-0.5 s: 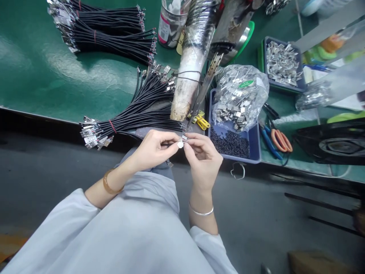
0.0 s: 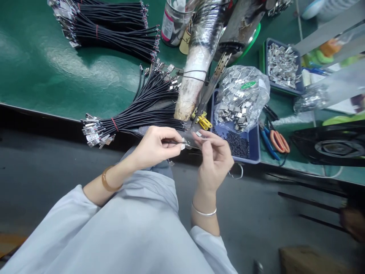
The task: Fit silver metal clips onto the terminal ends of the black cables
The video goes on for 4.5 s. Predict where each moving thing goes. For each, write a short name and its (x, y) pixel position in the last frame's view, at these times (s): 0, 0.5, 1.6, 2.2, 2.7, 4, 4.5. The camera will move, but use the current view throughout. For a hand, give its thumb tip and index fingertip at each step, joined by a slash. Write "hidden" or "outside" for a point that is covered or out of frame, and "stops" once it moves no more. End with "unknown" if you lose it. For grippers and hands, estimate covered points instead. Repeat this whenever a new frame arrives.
black cable with metal end: (168, 142) (170, 141) (172, 132) stops
small silver metal clip: (198, 134) (191, 139) (194, 128) (194, 129) (194, 130) (191, 135) (192, 131)
left hand: (182, 147)/(183, 149) (182, 143)/(184, 147) (186, 132)/(188, 134) (184, 133)/(189, 136) (184, 133)/(190, 136) (186, 137)/(185, 137) (183, 133)/(189, 133)
right hand: (202, 141)/(199, 143) (192, 143)/(192, 144) (190, 141)/(188, 146) (191, 142)/(188, 147) (194, 138)/(194, 141) (193, 139)/(192, 143) (192, 135)/(191, 140)

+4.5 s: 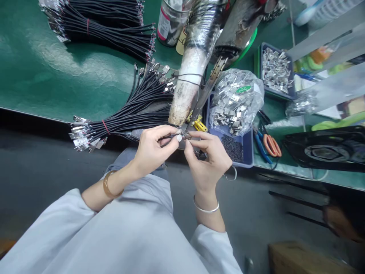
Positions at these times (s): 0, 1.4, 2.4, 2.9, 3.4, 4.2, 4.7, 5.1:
black cable with metal end: (166, 137) (158, 149) (165, 146) (166, 148) (164, 145) (168, 136) (167, 139) (161, 161)
small silver metal clip: (186, 135) (182, 159) (183, 147) (183, 144) (186, 148) (189, 136) (188, 138) (178, 165)
thin silver solder wire: (233, 174) (224, 174) (230, 178) (228, 177) (230, 181) (232, 177) (233, 176) (229, 176)
left hand: (178, 138)/(184, 138) (176, 156)/(170, 161) (175, 146)/(172, 151) (175, 149)/(173, 155) (179, 148)/(181, 153) (181, 138)/(184, 141) (180, 140)/(183, 144) (171, 162)/(173, 169)
right hand: (187, 140)/(186, 146) (228, 137)/(227, 143) (186, 144)/(181, 148) (183, 143)/(181, 152) (198, 149)/(199, 144) (190, 141)/(188, 146) (189, 143)/(187, 148) unknown

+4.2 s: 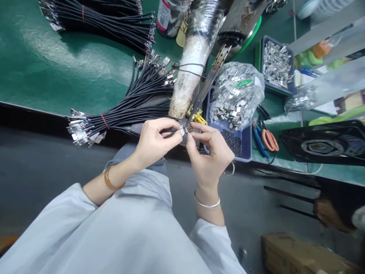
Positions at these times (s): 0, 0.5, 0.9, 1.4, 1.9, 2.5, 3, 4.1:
black cable with metal end: (168, 130) (167, 133) (161, 155) (154, 154) hidden hidden hidden hidden
black cable with metal end: hidden hidden hidden hidden (156, 128) (160, 136) (164, 139) (163, 138)
small silver metal clip: (189, 129) (188, 131) (178, 159) (162, 165) (162, 165) hidden hidden hidden
small silver metal clip: hidden hidden hidden (220, 116) (220, 126) (216, 135) (185, 137) (188, 137)
thin silver solder wire: (231, 169) (232, 169) (227, 169) (224, 170) (228, 172) (224, 176) (233, 174) (230, 170)
left hand: (181, 132)/(184, 135) (180, 134)/(182, 138) (170, 156)/(172, 163) (161, 119)/(161, 122) (162, 129)/(164, 130) (178, 142)/(175, 145) (182, 145)/(178, 149) (178, 141)/(179, 145)

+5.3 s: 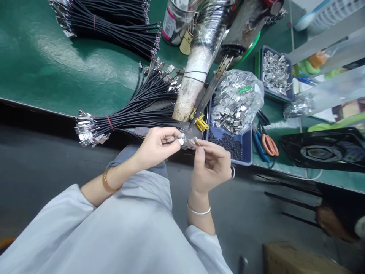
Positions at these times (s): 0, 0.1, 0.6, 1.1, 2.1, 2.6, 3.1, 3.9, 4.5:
black cable with metal end: (168, 141) (168, 139) (170, 133) (171, 133) (170, 135) (171, 134) (171, 131) (170, 132) (168, 135)
small silver metal clip: (193, 141) (191, 136) (191, 130) (192, 129) (191, 131) (191, 131) (192, 130) (191, 132) (187, 135)
thin silver solder wire: (233, 173) (232, 173) (232, 170) (233, 169) (233, 170) (234, 170) (237, 168) (239, 168) (234, 170)
left hand: (182, 143)/(180, 146) (183, 141)/(182, 145) (183, 134)/(183, 138) (184, 133)/(185, 138) (183, 137)/(186, 140) (184, 135)/(187, 138) (186, 132)/(188, 137) (185, 134)/(188, 139) (185, 137)/(183, 135)
right hand: (195, 147)/(197, 148) (195, 145)/(196, 147) (189, 141)/(187, 148) (188, 140)/(186, 149) (188, 142)/(187, 148) (190, 139)/(191, 142) stops

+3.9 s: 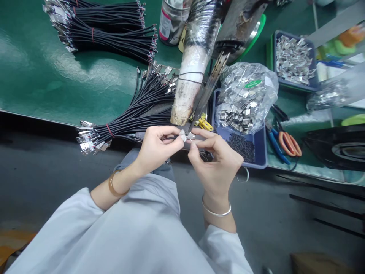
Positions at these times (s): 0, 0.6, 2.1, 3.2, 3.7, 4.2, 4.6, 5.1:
black cable with metal end: (169, 137) (168, 140) (168, 151) (168, 144) (170, 146) stops
small silver metal clip: (191, 135) (188, 139) (188, 149) (188, 136) (191, 141) (192, 140) (190, 138) (188, 141)
thin silver solder wire: (245, 175) (240, 178) (237, 178) hidden hidden hidden (237, 180) (235, 180)
left hand: (185, 138)/(188, 144) (184, 141)/(183, 140) (180, 153)/(179, 157) (179, 147)/(175, 150) (183, 150)/(177, 154) (185, 150)/(181, 151) (181, 148)/(175, 152) (179, 149)/(175, 154)
right hand: (191, 142)/(191, 149) (189, 143)/(190, 148) (187, 149)/(185, 155) (214, 141)/(216, 141) (226, 133)/(224, 136) (223, 132)/(226, 136) (190, 146)/(189, 143) (187, 148)/(186, 146)

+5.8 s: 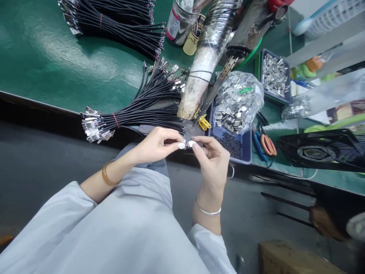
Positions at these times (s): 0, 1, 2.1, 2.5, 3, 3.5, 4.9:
black cable with metal end: (169, 142) (176, 133) (167, 152) (162, 153) hidden hidden hidden
black cable with metal end: hidden hidden hidden (163, 118) (168, 137) (172, 137) (174, 130)
small silver metal clip: (191, 144) (195, 130) (183, 158) (171, 160) hidden hidden hidden
small silver metal clip: hidden hidden hidden hidden (226, 130) (192, 135) (198, 125)
thin silver solder wire: (232, 171) (237, 166) (243, 144) (232, 160) (223, 173) (234, 172) (236, 166)
left hand: (184, 144)/(185, 150) (187, 129)/(188, 136) (180, 150)/(181, 153) (171, 122)/(170, 127) (184, 141)/(186, 146) (189, 141)/(188, 144) (193, 130)/(189, 134)
right hand: (191, 142)/(189, 141) (196, 135)/(194, 138) (243, 151)/(248, 144) (217, 124)/(221, 127) (225, 130)/(228, 134) (191, 138)/(191, 140) (192, 135)/(188, 140)

